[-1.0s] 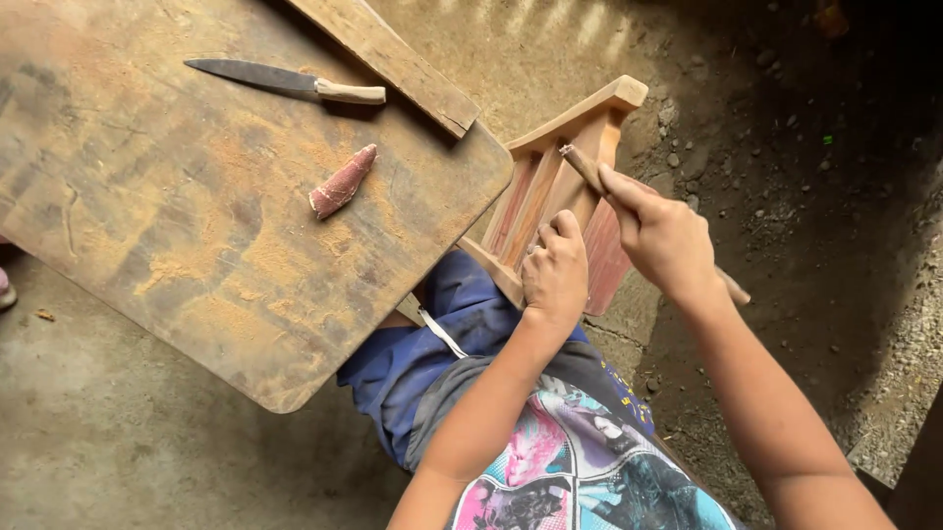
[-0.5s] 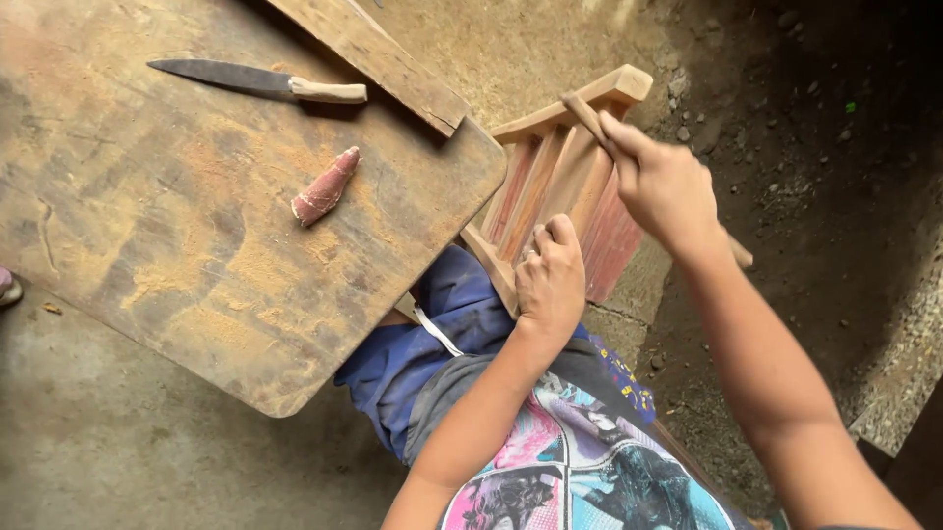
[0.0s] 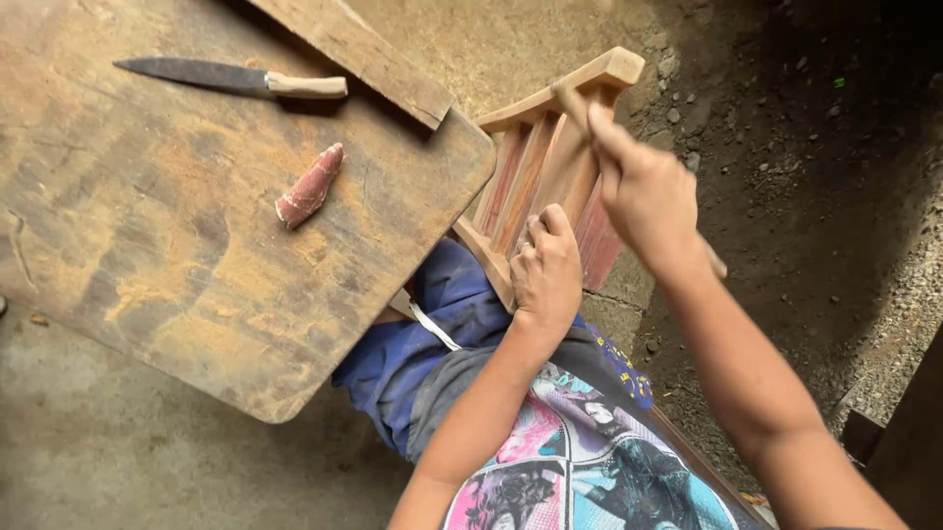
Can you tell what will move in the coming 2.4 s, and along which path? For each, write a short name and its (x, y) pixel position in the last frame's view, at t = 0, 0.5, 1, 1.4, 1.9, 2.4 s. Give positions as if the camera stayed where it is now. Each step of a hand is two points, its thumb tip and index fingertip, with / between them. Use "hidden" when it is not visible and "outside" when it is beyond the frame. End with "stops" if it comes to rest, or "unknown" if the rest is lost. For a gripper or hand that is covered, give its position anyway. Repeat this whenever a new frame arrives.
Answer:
slatted wooden rack: (542, 177) (542, 178) (536, 182) (538, 177) (564, 173) (584, 191)
wooden sanding stick: (641, 180) (614, 238) (623, 215) (653, 185) (666, 155) (657, 66)
left hand: (544, 225)/(550, 227) (543, 225)/(545, 226) (539, 225)/(542, 227) (541, 225)/(544, 228) (565, 225)/(558, 228) (570, 314)/(526, 272)
right hand: (600, 152)/(588, 116) (585, 210)/(567, 173) (589, 189)/(573, 154) (617, 157)/(599, 127) (623, 135)/(601, 115) (691, 29)/(625, 42)

